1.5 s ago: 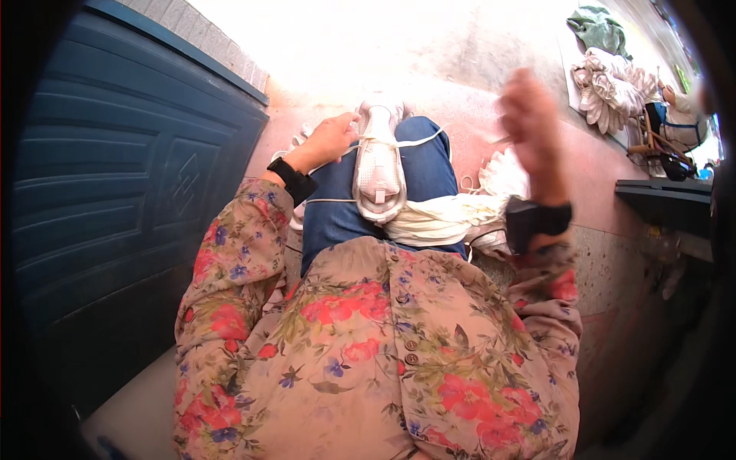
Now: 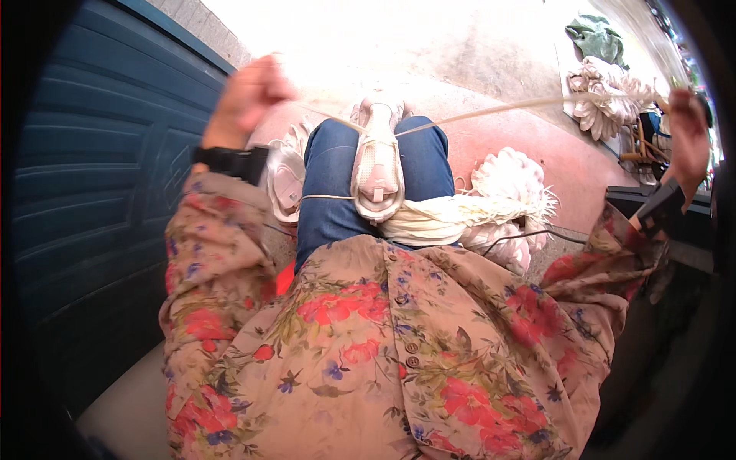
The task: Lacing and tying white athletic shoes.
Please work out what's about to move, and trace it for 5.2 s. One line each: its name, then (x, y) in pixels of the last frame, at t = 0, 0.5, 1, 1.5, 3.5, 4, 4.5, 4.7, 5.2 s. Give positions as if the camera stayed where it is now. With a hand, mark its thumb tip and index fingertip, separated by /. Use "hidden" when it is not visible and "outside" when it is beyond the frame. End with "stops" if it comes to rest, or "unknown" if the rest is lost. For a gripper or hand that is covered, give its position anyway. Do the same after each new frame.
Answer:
flat white shoelace: (382, 137) (377, 143) (373, 139) (375, 142) (408, 148) (365, 144) (376, 144) (387, 149) (391, 152)
left hand: (271, 55)/(267, 72) (282, 110)/(290, 121) (341, 150)/(339, 157) (351, 154)/(345, 157) (384, 111)/(384, 99) (350, 136)/(351, 132) (331, 133)/(331, 134) (355, 134)/(353, 137) (376, 152)/(378, 149)

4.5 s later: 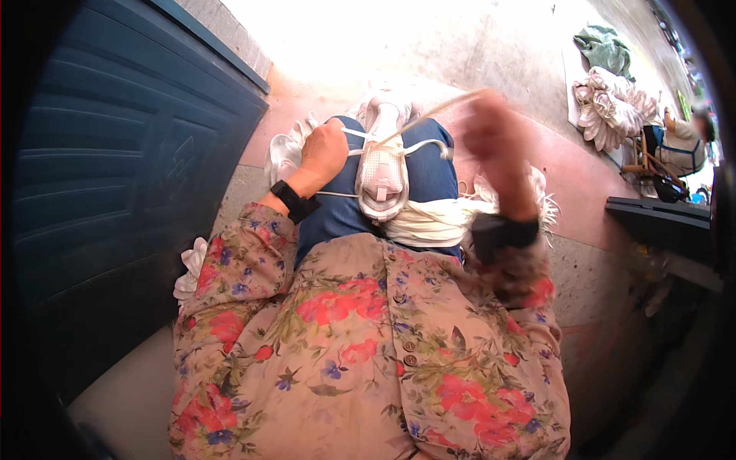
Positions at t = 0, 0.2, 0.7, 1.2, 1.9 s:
flat white shoelace: (384, 144) (396, 149) (399, 153) (386, 147) (388, 148)
left hand: (338, 130)/(338, 131) (363, 133)/(360, 135) (383, 151)/(385, 149) (206, 30)/(203, 50) (374, 159)/(371, 160)
right hand: (487, 105)/(482, 121) (688, 178)/(677, 205) (672, 196)/(661, 210) (441, 140)/(438, 131) (423, 169)/(429, 176)

